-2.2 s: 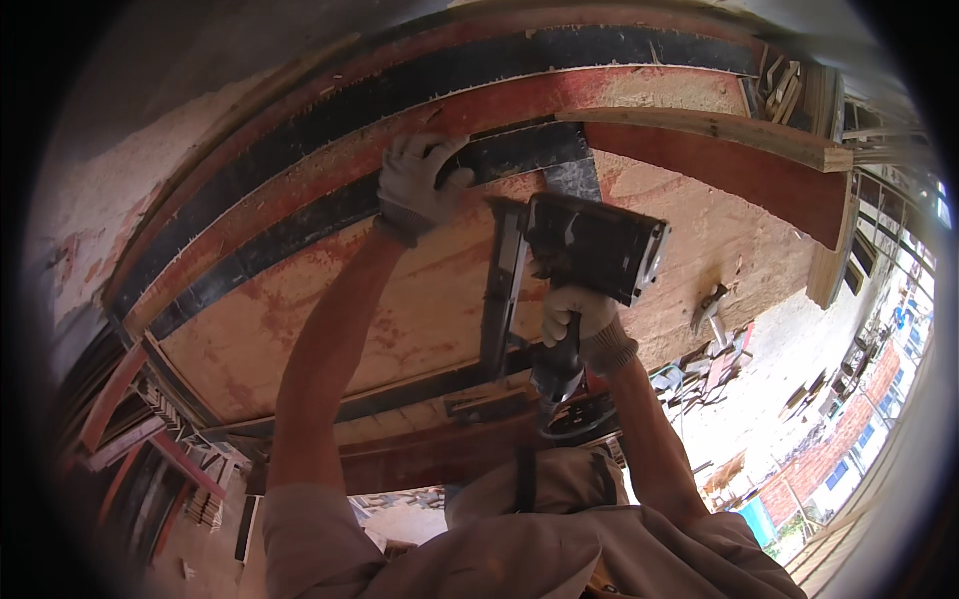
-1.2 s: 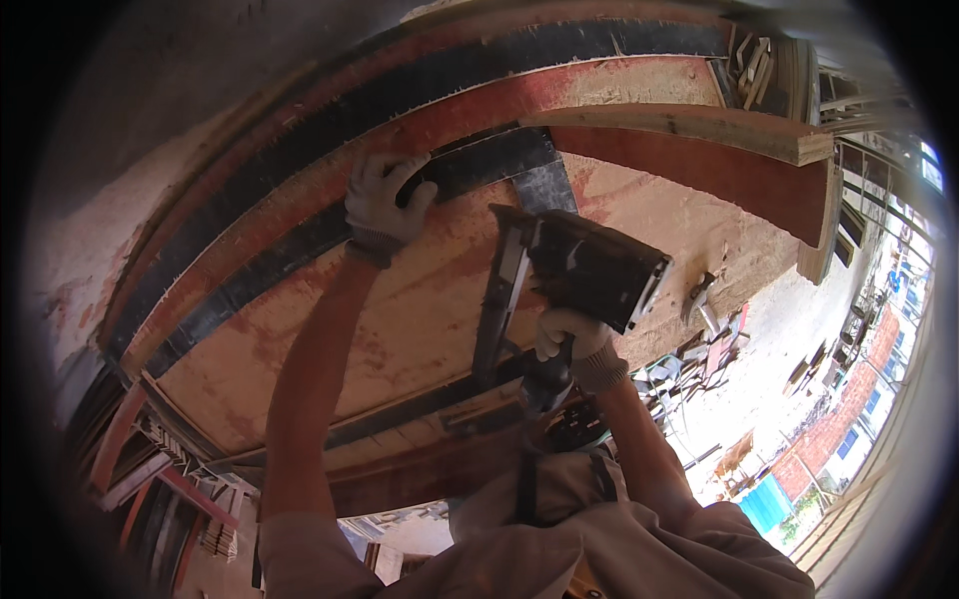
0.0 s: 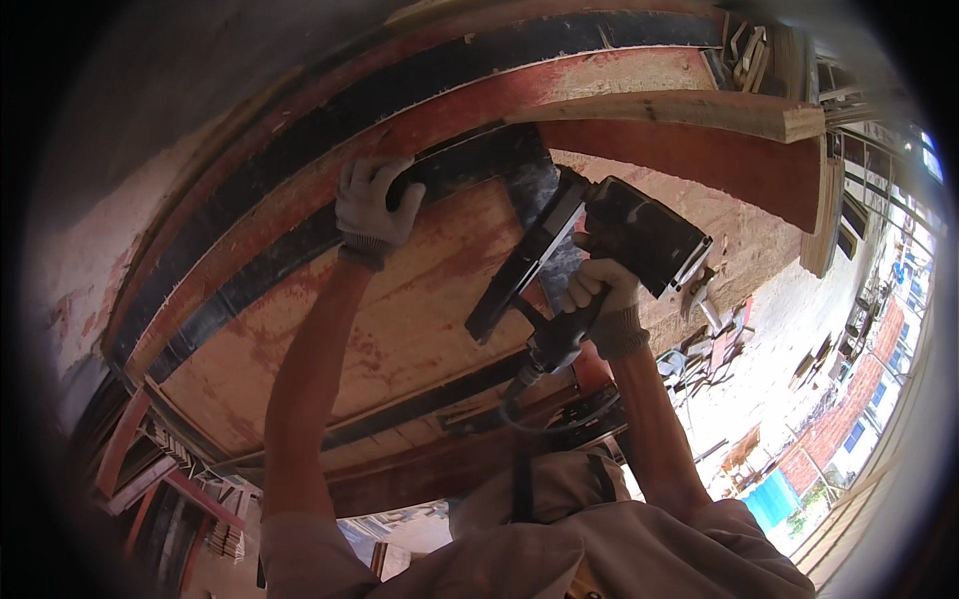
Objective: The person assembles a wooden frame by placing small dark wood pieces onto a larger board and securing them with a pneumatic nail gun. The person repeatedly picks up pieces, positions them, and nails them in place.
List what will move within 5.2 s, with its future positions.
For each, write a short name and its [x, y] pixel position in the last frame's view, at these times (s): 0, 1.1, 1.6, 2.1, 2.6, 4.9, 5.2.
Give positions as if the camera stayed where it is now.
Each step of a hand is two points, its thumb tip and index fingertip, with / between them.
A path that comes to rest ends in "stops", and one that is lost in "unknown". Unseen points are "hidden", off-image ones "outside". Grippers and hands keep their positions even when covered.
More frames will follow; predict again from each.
black pneumatic nail gun: [622, 247] [545, 237] [564, 225] [592, 234] [661, 311] [592, 274] [589, 274]
left hand: [428, 186]/[411, 155] [446, 199]/[420, 153] [447, 200]/[418, 154] [446, 200]/[416, 153] [440, 189]/[418, 144] [550, 149]/[523, 106] [549, 143]/[514, 114]
right hand: [589, 268]/[575, 240] [513, 286]/[506, 275] [525, 267]/[525, 270] [555, 268]/[567, 285] [620, 347]/[615, 359] [543, 289]/[546, 313] [540, 294]/[546, 316]

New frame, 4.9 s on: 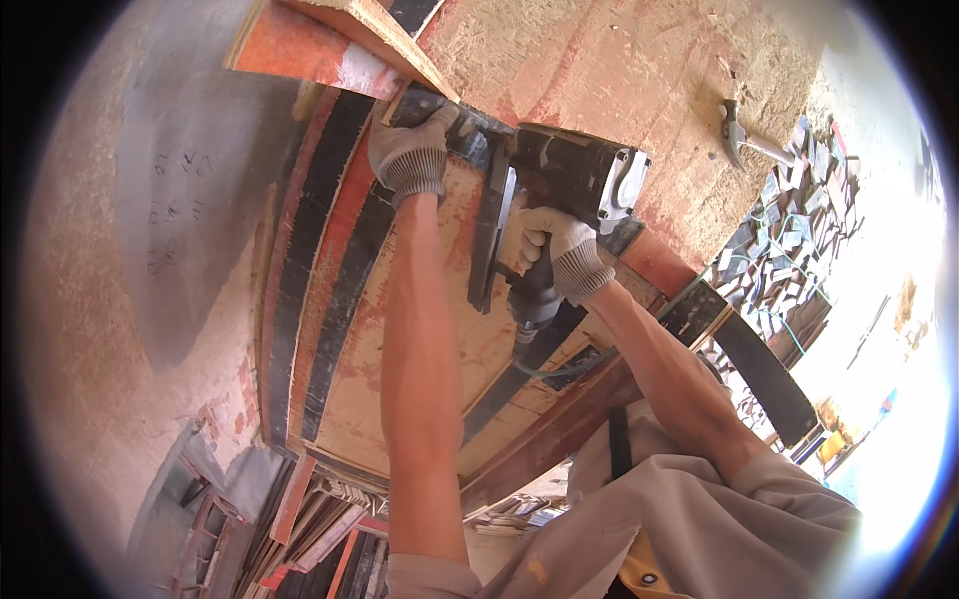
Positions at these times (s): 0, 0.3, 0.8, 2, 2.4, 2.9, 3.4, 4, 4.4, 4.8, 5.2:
black pneumatic nail gun: [566, 180] [566, 181] [570, 189] [566, 177] [848, 382] hidden [787, 184] [699, 210] [680, 214] [664, 215] [667, 211]
small dark plywood block: [474, 133] [474, 135] [466, 134] [429, 112] stops
small dark plywood block: [575, 367] [575, 367] [575, 367] [575, 367] [575, 367] [558, 323] [655, 252] [667, 268] [671, 269] [670, 263] [669, 261]
left hand: [454, 109]/[412, 97] [452, 104]/[415, 106] [448, 99]/[411, 96] [235, 18]/outside [562, 349]/[551, 341] [572, 324]/[560, 322] [652, 257]/[637, 267] [663, 273]/[650, 284] [663, 277]/[657, 285] [658, 272]/[652, 281] [656, 271]/[649, 281]
right hand: [528, 220]/[542, 239] [530, 226]/[547, 242] [535, 230]/[555, 252] [522, 236]/[528, 261] [855, 419]/[870, 389] [906, 333]/[911, 308] [783, 235]/[785, 238] [727, 245]/[740, 243] [719, 246]/[730, 243] [716, 233]/[718, 229] [721, 227]/[730, 217]

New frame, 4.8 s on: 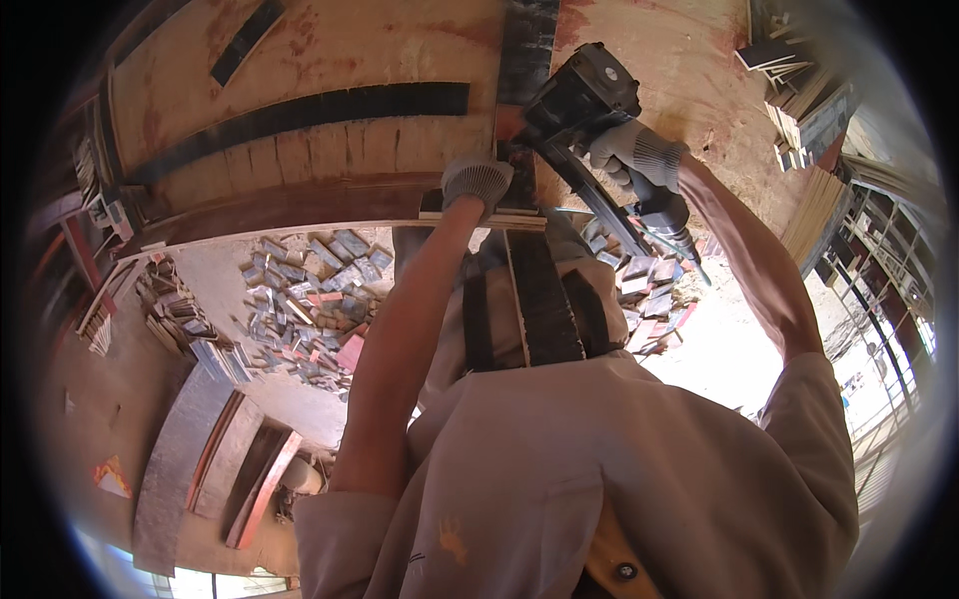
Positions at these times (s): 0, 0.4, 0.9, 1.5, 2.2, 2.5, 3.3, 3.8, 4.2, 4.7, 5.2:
black pneumatic nail gun: [581, 105] [589, 107] [571, 106] [593, 193] [578, 201] [578, 205] [573, 134] [582, 153] [564, 303] [226, 396] [136, 187]
left hand: [502, 165]/[485, 172] [502, 161]/[484, 169] [504, 158]/[485, 164] [555, 379]/[559, 342] [589, 371]/[565, 338] [589, 374]/[563, 336] [589, 377]/[568, 342] [577, 369]/[568, 332] [278, 267]/[247, 243] [220, 203]/[219, 190] [198, 222]/[204, 206]
right hand: [600, 162]/[606, 160] [609, 163]/[626, 161] [596, 153]/[599, 150] [633, 212]/[656, 211] [634, 208]/[653, 204] [639, 207]/[661, 200] [616, 160]/[630, 159] [630, 171]/[629, 165] [624, 301]/[628, 305] [381, 390]/[383, 388] [203, 141]/[212, 115]

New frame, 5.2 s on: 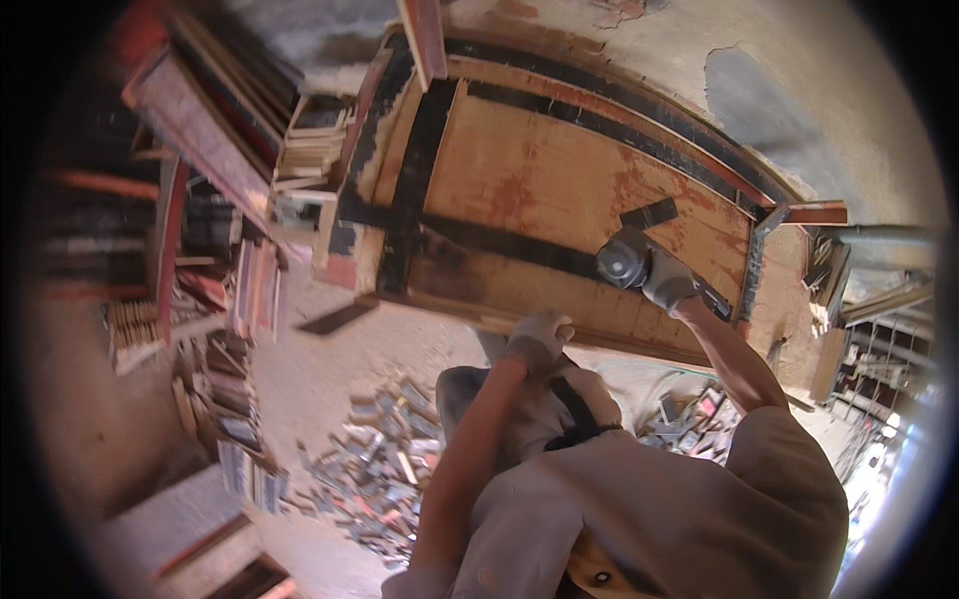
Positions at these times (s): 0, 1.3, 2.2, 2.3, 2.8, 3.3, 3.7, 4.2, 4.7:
black pneumatic nail gun: [632, 262] [562, 191] stops
short dark plywood strip: [649, 216] [659, 211] [521, 163] [521, 163] [521, 163] [520, 158] [516, 74] [462, 95] [459, 81]
left hand: [563, 330]/[561, 319] [450, 110]/[417, 88] [453, 109]/[414, 87] [454, 109]/[414, 88] [454, 108]/[415, 86] [452, 89]/[423, 77] [447, 83]/[427, 77] [465, 107]/[428, 82] [459, 96]/[430, 75]
right hand: [643, 271]/[651, 257] [631, 219]/[655, 233] [469, 104]/[473, 86] [468, 103]/[471, 85] [469, 105]/[470, 84] [536, 162]/[524, 134] [513, 86]/[524, 74] [475, 110]/[474, 92] [473, 99]/[473, 83]

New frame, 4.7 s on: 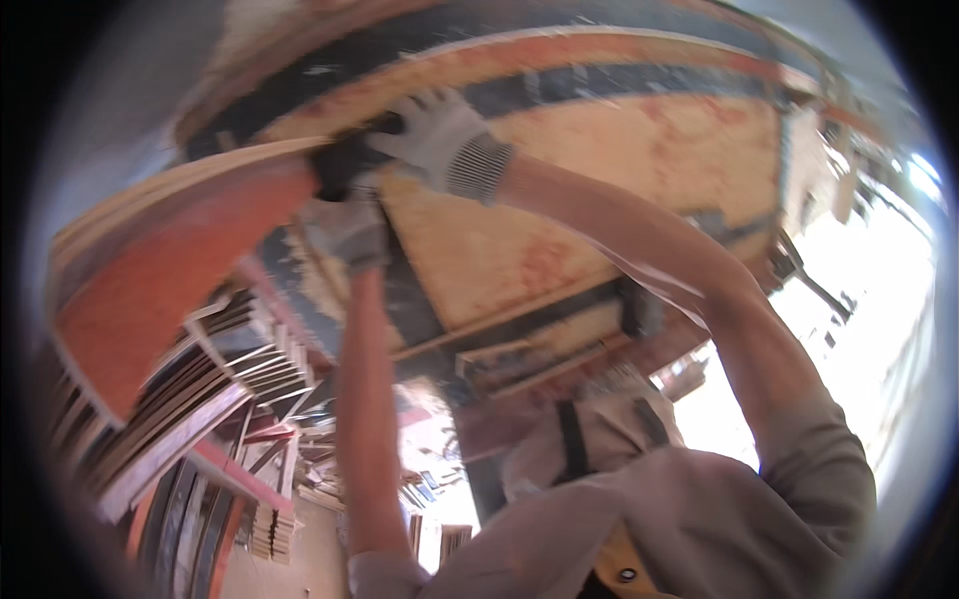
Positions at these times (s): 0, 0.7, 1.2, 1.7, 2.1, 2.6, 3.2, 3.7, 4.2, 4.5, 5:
black pneumatic nail gun: [644, 307] [652, 282] [527, 195] [409, 181] [425, 175] [572, 149] [568, 154] [599, 215] [596, 253] [598, 264] [597, 239]
short dark plywood strip: [357, 153] [398, 156] [386, 159] [340, 183] [337, 175] [388, 154] [384, 154] [399, 170] stops
small dark plywood block: [491, 364] [491, 364] [491, 364] [491, 364] [491, 364] [491, 364] [491, 364] [491, 364] [507, 365] [414, 293] [346, 172]
left hand: [372, 164]/[300, 168] [395, 178]/[315, 181] [394, 177]/[315, 184] [380, 184]/[326, 182] [381, 182]/[327, 180] [381, 178]/[309, 186] [384, 176]/[306, 187] [375, 167]/[301, 173] [506, 384]/[510, 350] [440, 306]/[393, 301] [382, 172]/[338, 198]
right hand: [402, 166]/[378, 135] [663, 295]/[671, 258] [524, 248]/[536, 261] [440, 225]/[463, 235] [451, 229]/[466, 243] [560, 204]/[580, 216] [557, 208]/[571, 219] [595, 249]/[604, 260] [588, 257]/[599, 240] [587, 261]/[594, 240] [590, 260]/[604, 243]

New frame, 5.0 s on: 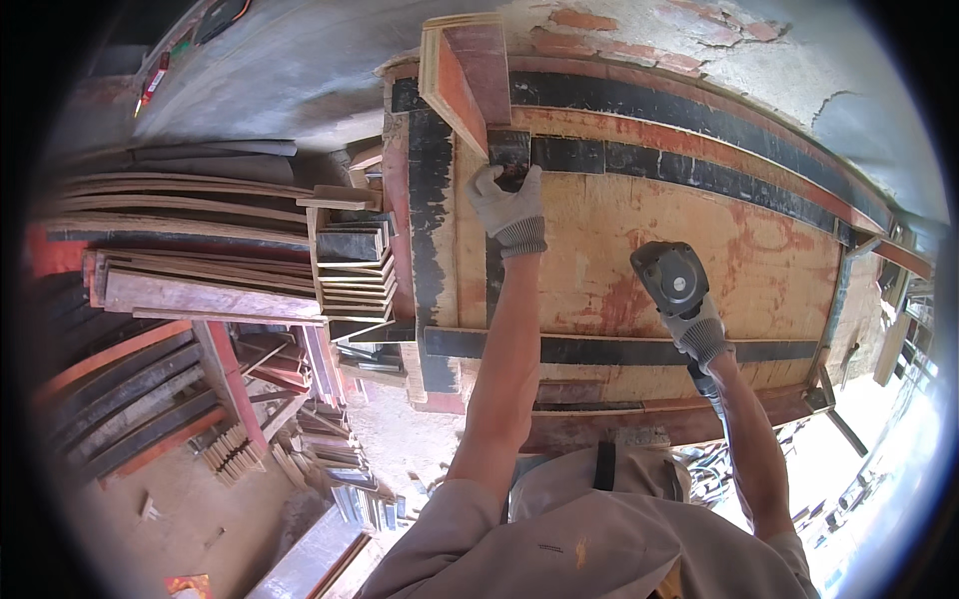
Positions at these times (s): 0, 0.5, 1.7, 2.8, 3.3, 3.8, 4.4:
black pneumatic nail gun: [671, 279] [673, 285] [539, 264] [574, 259] [544, 242] [542, 232] [568, 243]
left hand: [533, 172]/[496, 172] [536, 166]/[502, 166] [514, 162]/[483, 141] [517, 160]/[485, 139] [485, 50]/[444, 41] [478, 46]/[448, 58] [461, 40]/[432, 33]
right hand: [658, 309]/[672, 302] [661, 316]/[675, 298] [577, 278]/[564, 229] [613, 278]/[600, 227] [586, 244]/[577, 197] [588, 239]/[576, 196] [609, 246]/[602, 216]

